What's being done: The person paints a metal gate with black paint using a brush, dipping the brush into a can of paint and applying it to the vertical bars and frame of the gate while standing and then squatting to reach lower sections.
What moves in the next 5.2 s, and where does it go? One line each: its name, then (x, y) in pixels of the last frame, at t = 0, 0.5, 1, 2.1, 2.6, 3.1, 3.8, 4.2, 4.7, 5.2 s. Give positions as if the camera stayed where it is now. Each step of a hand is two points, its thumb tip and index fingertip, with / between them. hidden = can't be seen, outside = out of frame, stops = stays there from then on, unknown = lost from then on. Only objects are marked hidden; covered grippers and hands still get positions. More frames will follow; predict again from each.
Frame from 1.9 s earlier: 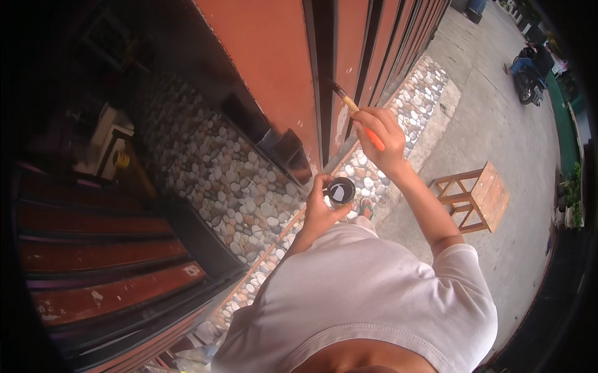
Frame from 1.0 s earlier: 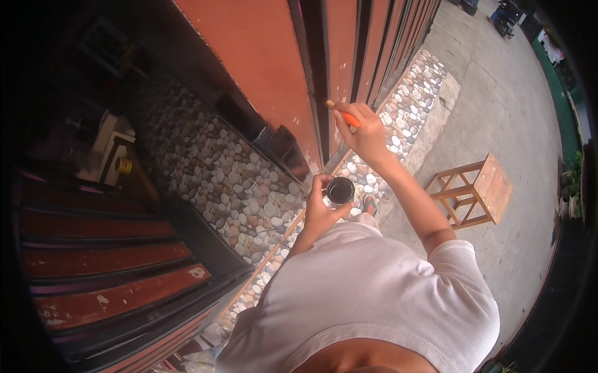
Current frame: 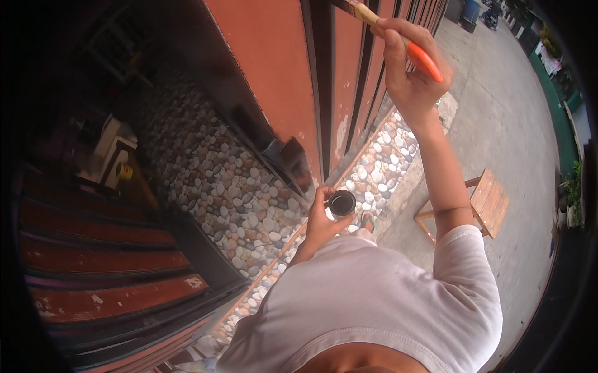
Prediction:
paintbrush with orange-tipped handle: (385, 28) (395, 35) (365, 35) outside outside outside outside (356, 124) stops
right hand: (379, 29)/(381, 22) (401, 36)/(400, 29) (356, 36)/(358, 31) outside outside outside outside (350, 125)/(354, 119) stops

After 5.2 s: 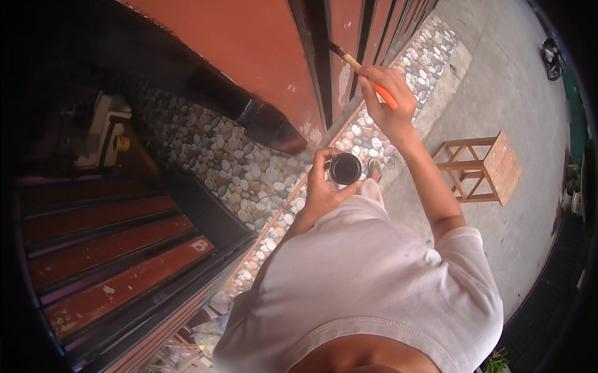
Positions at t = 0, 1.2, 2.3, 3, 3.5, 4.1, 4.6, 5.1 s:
paintbrush with orange-tipped handle: (363, 73) (342, 98) (407, 142) (364, 154) (370, 156) (382, 157) (395, 146) (397, 147)
small can of black paint: (345, 169) (344, 173) (350, 159) (351, 160) (354, 158) (356, 155) stops
left hand: (359, 182)/(339, 153) (357, 185)/(337, 156) (358, 170)/(341, 144) (368, 171)/(351, 144) (368, 171)/(351, 145) (366, 168)/(351, 143) (364, 164)/(348, 139) (363, 162)/(345, 138)
right hand: (356, 76)/(359, 70) (336, 98)/(338, 93) (412, 131)/(407, 134) (355, 151)/(365, 149) (361, 159)/(370, 156) (375, 160)/(378, 156) (397, 136)/(394, 142) (399, 141)/(397, 142)

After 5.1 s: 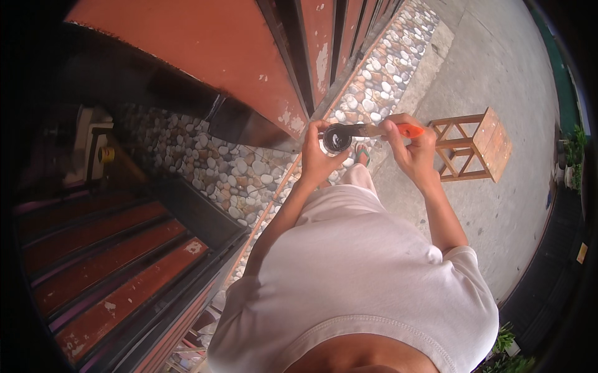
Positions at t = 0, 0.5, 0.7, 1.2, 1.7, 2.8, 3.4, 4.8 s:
paintbrush with orange-tipped handle: (381, 130) (368, 154) (371, 150) (379, 125) (376, 130) (324, 91) (321, 93) (330, 85)
small can of black paint: (336, 138) (332, 136) (331, 137) (336, 139) (333, 140) (311, 166) stops
left hand: (348, 147)/(327, 125) (343, 144)/(323, 122) (343, 148)/(321, 123) (349, 149)/(327, 125) (346, 150)/(325, 126) (326, 172)/(302, 154) (329, 176)/(304, 156) (332, 173)/(306, 153)
right hand: (383, 123)/(381, 124) (377, 164)/(368, 157) (382, 163)/(374, 153) (383, 115)/(377, 119) (376, 128)/(376, 126) (320, 95)/(319, 85) (316, 96)/(316, 87) (329, 87)/(329, 79)

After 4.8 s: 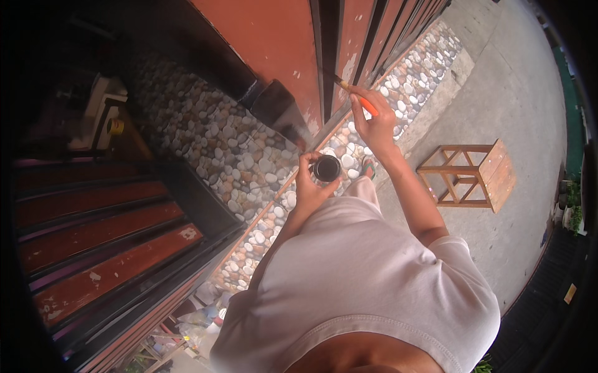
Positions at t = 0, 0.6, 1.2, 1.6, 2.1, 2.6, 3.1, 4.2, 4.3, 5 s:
paintbrush with orange-tipped handle: (355, 93) (355, 88) (352, 70) (359, 80) (362, 81) (351, 101) (342, 106) (339, 119) stops
right hand: (354, 95)/(355, 88) (352, 90)/(351, 83) (350, 70)/(348, 61) (358, 81)/(356, 73) (363, 83)/(363, 74) (349, 104)/(350, 95) (339, 109)/(339, 100) (336, 120)/(336, 112) (335, 120)/(335, 113) (335, 113)/(335, 106)

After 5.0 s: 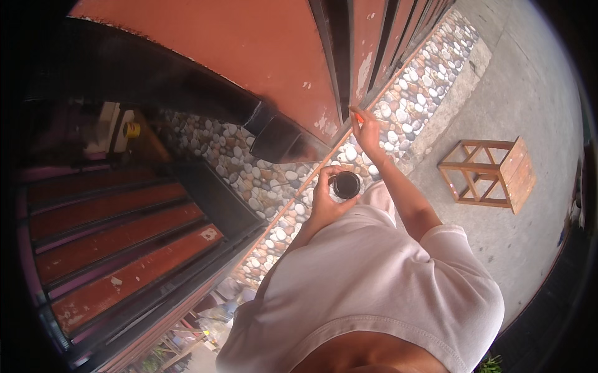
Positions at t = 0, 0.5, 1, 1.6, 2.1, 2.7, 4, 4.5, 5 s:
paintbrush with orange-tipped handle: (356, 116) (354, 114) (357, 116) (357, 126) (364, 99) (361, 103) (357, 116) (357, 111) (372, 78)
right hand: (351, 114)/(351, 107) (350, 114)/(350, 107) (354, 116)/(354, 110) (355, 124)/(354, 115) (360, 105)/(361, 94) (359, 105)/(358, 96) (357, 119)/(357, 109) (357, 115)/(357, 104) (368, 83)/(370, 72)

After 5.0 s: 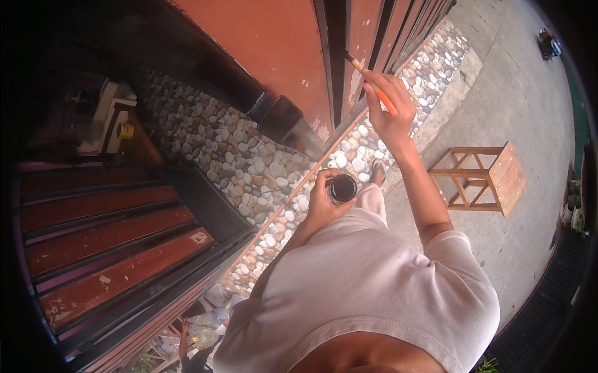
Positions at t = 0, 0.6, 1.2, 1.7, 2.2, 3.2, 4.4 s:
paintbrush with orange-tipped handle: (369, 80) (373, 90) (361, 98) (359, 97) (363, 88) (395, 96) (394, 141)
small can of black paint: (342, 188) (344, 190) (344, 188) (345, 187) (345, 187) (351, 188) (367, 165)
right hand: (365, 84)/(367, 74) (371, 97)/(372, 88) (359, 100)/(360, 90) (356, 101)/(355, 90) (359, 92)/(360, 84) (399, 100)/(398, 94) (401, 142)/(398, 139)

